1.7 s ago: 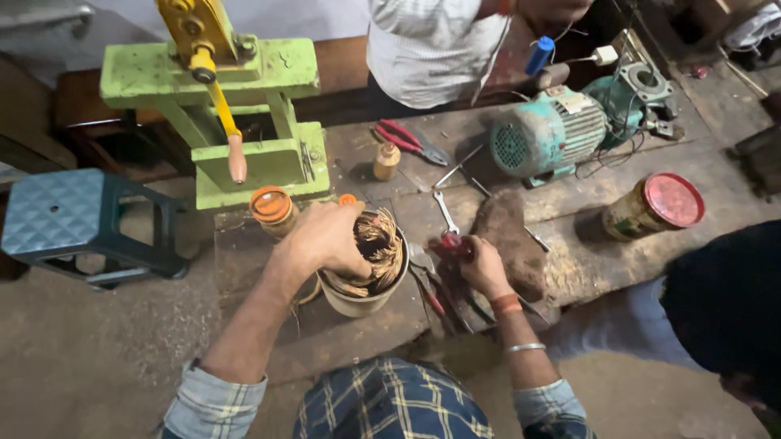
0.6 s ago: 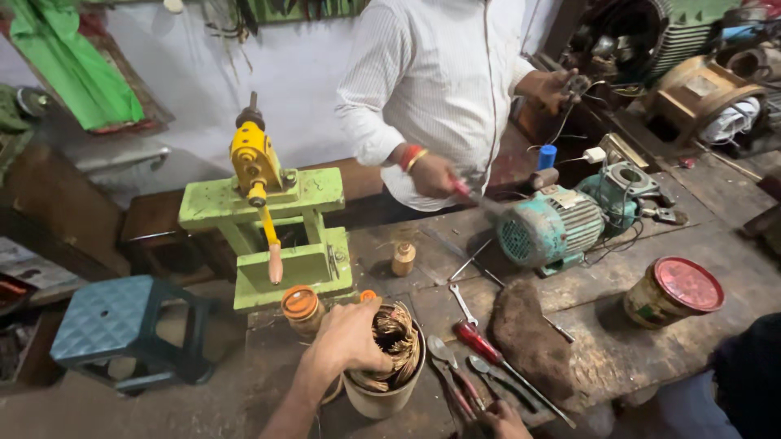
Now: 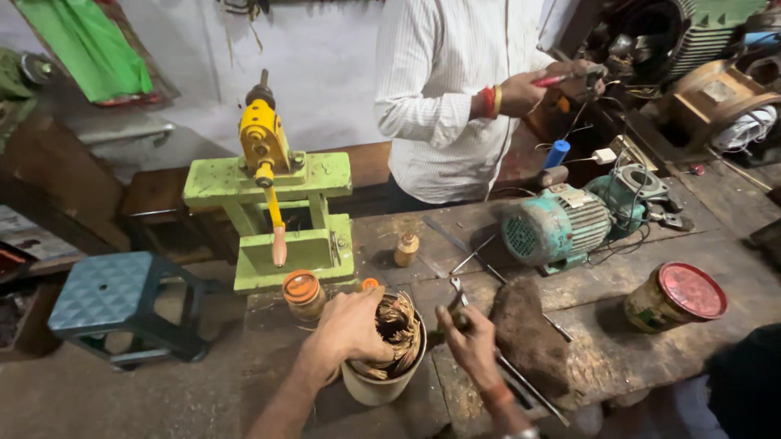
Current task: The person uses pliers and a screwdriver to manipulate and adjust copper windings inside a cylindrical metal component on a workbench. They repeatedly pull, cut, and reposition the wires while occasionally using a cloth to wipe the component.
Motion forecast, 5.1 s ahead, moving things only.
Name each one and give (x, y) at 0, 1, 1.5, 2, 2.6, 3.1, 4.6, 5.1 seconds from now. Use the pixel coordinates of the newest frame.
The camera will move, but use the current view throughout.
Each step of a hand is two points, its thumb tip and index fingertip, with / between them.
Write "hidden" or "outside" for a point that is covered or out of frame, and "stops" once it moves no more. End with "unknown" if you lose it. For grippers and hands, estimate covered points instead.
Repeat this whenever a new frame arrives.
cylindrical motor stator with copper windings: (383, 354) (386, 353) (401, 348) (393, 351) (400, 355) (404, 352) (383, 339) (386, 336)
large red-handled pliers: (470, 323) (423, 352) (424, 359) (413, 351) (412, 355) (397, 353) (421, 422) (368, 319)
left hand: (384, 350)/(379, 291) (387, 358)/(387, 315) (398, 360)/(401, 308) (376, 368)/(397, 307) (382, 376)/(396, 309) (373, 379)/(398, 320) (374, 405)/(339, 352) (375, 403)/(336, 349)
right hand: (434, 297)/(442, 312) outside outside (591, 431)/(512, 418) outside/(488, 438) outside outside/(354, 323) outside/(366, 325)

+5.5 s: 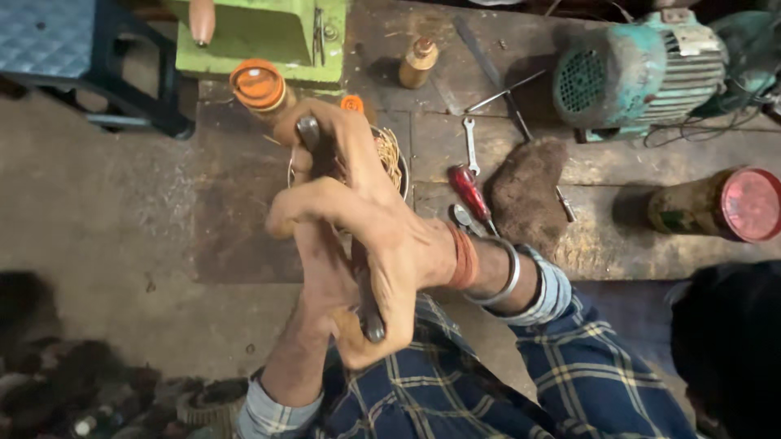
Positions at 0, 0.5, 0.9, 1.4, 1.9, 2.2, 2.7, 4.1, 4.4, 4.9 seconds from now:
cylindrical motor stator with copper windings: (381, 165) (369, 164) (360, 172) (356, 184) (375, 181) (382, 186) (374, 194) (378, 181) stops
large red-handled pliers: (342, 226) (334, 237) (320, 245) (355, 274) (374, 266) (386, 279) (389, 299) (375, 278) (402, 286) (412, 291)
left hand: (383, 229)/(335, 145) (376, 221)/(327, 148) (339, 298)/(272, 208) (368, 224)/(341, 170) (372, 232)/(359, 189) (382, 243)/(368, 201) (373, 241)/(362, 200) (385, 268)/(368, 180) (387, 272)/(375, 176) (385, 280)/(363, 180)
right hand: (323, 310)/(287, 200) (268, 366)/(316, 107) (249, 332)/(276, 215) (336, 398)/(317, 392) (428, 282)/(396, 278) (416, 299)/(372, 289) (405, 330)/(373, 323) (373, 392)/(398, 279) (404, 370)/(406, 272) (452, 367)/(404, 336)

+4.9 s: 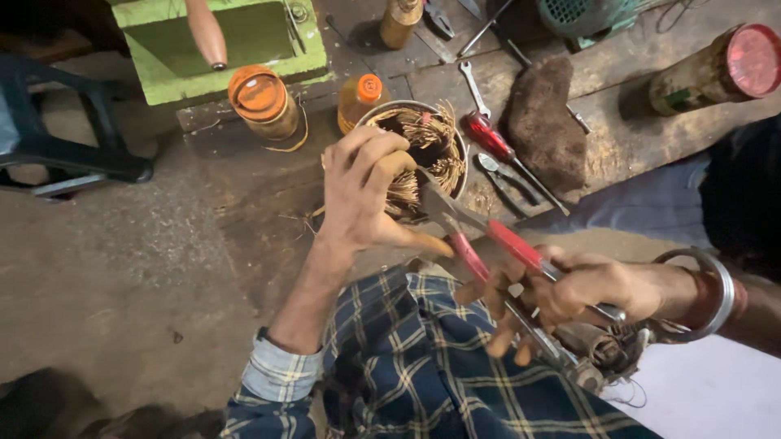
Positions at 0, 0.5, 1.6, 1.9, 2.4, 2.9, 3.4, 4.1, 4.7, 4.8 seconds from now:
cylindrical motor stator with copper windings: (412, 156) (411, 160) (395, 162) (396, 162) (410, 157) (404, 161) stops
large red-handled pliers: (486, 250) (495, 253) (539, 153) (559, 160) stops
brown cloth rag: (547, 128) (547, 128) (547, 128) (547, 128) (547, 128) (547, 128) (547, 128) (547, 128) (553, 103) (559, 96)
left hand: (455, 249)/(409, 158) (412, 207)/(396, 130) (359, 174)/(359, 107) (379, 181)/(361, 119) (378, 158)/(377, 150) (376, 112)/(362, 107) (381, 146)/(374, 128) (159, 208)/(117, 179) (225, 272)/(305, 190) (243, 260)/(341, 176)
right hand: (563, 306)/(499, 294) (508, 302)/(491, 289) (527, 158)/(530, 145) (483, 136)/(484, 127) (486, 130)/(493, 120) (493, 133)/(500, 116) (494, 137)/(500, 118) (488, 141)/(494, 125) (558, 101)/(574, 96) (601, 87)/(609, 87)

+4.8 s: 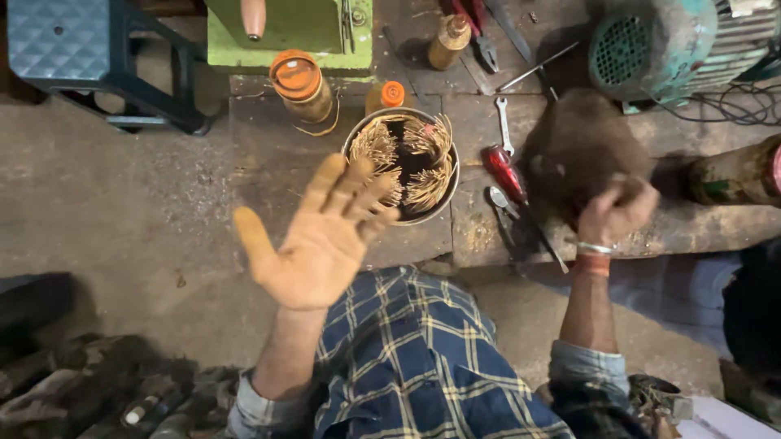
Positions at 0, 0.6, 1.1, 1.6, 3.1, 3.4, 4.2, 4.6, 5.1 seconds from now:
brown cloth rag: (583, 152) (564, 210) (624, 192) (628, 176) (518, 218) (595, 197) (537, 205) (626, 160) (611, 164)
left hand: (230, 215)/(338, 167) (530, 190)/(570, 189) (507, 186)/(578, 195) (532, 246)/(586, 245) (502, 165)/(524, 153) (513, 188)/(535, 165) (486, 194)/(533, 192) (461, 270)/(461, 235) (467, 161)/(423, 115)
right hand: (631, 155)/(642, 158) (501, 244)/(530, 228) (632, 170)/(639, 163) (623, 164)/(640, 152) (532, 227)/(558, 203) (599, 198)/(615, 183) (528, 218)/(549, 197) (625, 173)/(692, 163) (505, 168)/(429, 119)

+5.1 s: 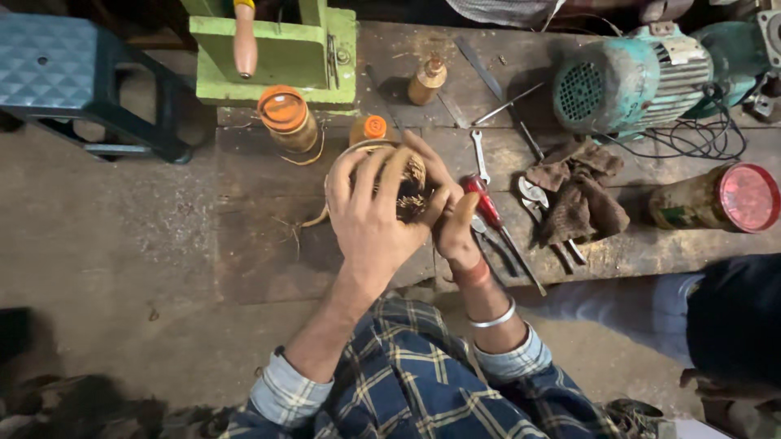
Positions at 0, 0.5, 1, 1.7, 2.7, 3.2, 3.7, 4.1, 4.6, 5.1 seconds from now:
cylindrical motor stator with copper windings: (388, 189) (334, 231) (318, 261) (314, 311) (423, 244) (425, 237) stops
black-handled wire cutters: (491, 248) (491, 248) (491, 248) (491, 248) (491, 248) (491, 248) (491, 248) (489, 258) (510, 248) (635, 356)
sleeved copper wire scrap: (312, 221) (312, 221) (312, 221) (312, 221) (230, 236) (284, 185) (290, 196) stops
left hand: (444, 190)/(402, 148) (352, 246)/(333, 227) (270, 280)/(237, 245) (181, 337)/(211, 344) (304, 225)/(300, 220) (342, 175)/(342, 176) (448, 303)/(445, 252) (432, 273)/(439, 263) (430, 268)/(437, 260) (464, 278)/(445, 258)
right hand: (478, 196)/(408, 152) (342, 343)/(354, 219) (388, 210)/(388, 206) (374, 280)/(393, 255) (413, 285)/(442, 269) (400, 259)/(431, 242) (518, 265)/(527, 254) (478, 278)/(485, 255) (500, 244)/(507, 228) (587, 390)/(598, 369)

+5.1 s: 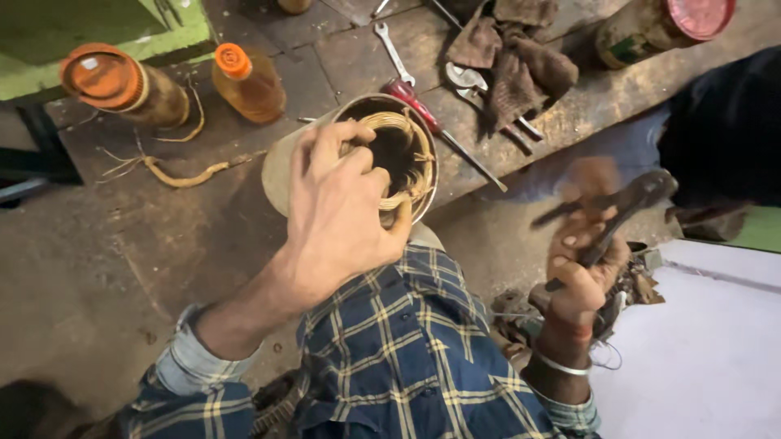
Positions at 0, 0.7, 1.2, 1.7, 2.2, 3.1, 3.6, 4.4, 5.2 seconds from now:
cylindrical motor stator with copper windings: (360, 165) (357, 157) (353, 152) (351, 162) (349, 167) (354, 155) (350, 162) (343, 152) (335, 182)
black-handled wire cutters: (610, 217) (498, 215) (434, 245) (446, 228) (435, 248) (428, 199) (455, 200) (433, 234) (445, 255)
left hand: (407, 203)/(379, 188) (403, 204)/(407, 192) (396, 187)/(396, 178) (392, 200)/(394, 192) (385, 208)/(386, 200) (398, 202)/(407, 183) (394, 211)/(398, 184) (380, 195)/(376, 180) (370, 237)/(376, 213)
right hand: (569, 268)/(575, 243) (497, 243)/(488, 217) (515, 287)/(419, 260) (533, 246)/(419, 234) (494, 288)/(426, 280) (413, 194)/(410, 180) (461, 235)/(425, 198) (512, 280)/(421, 253) (489, 279)/(432, 270)

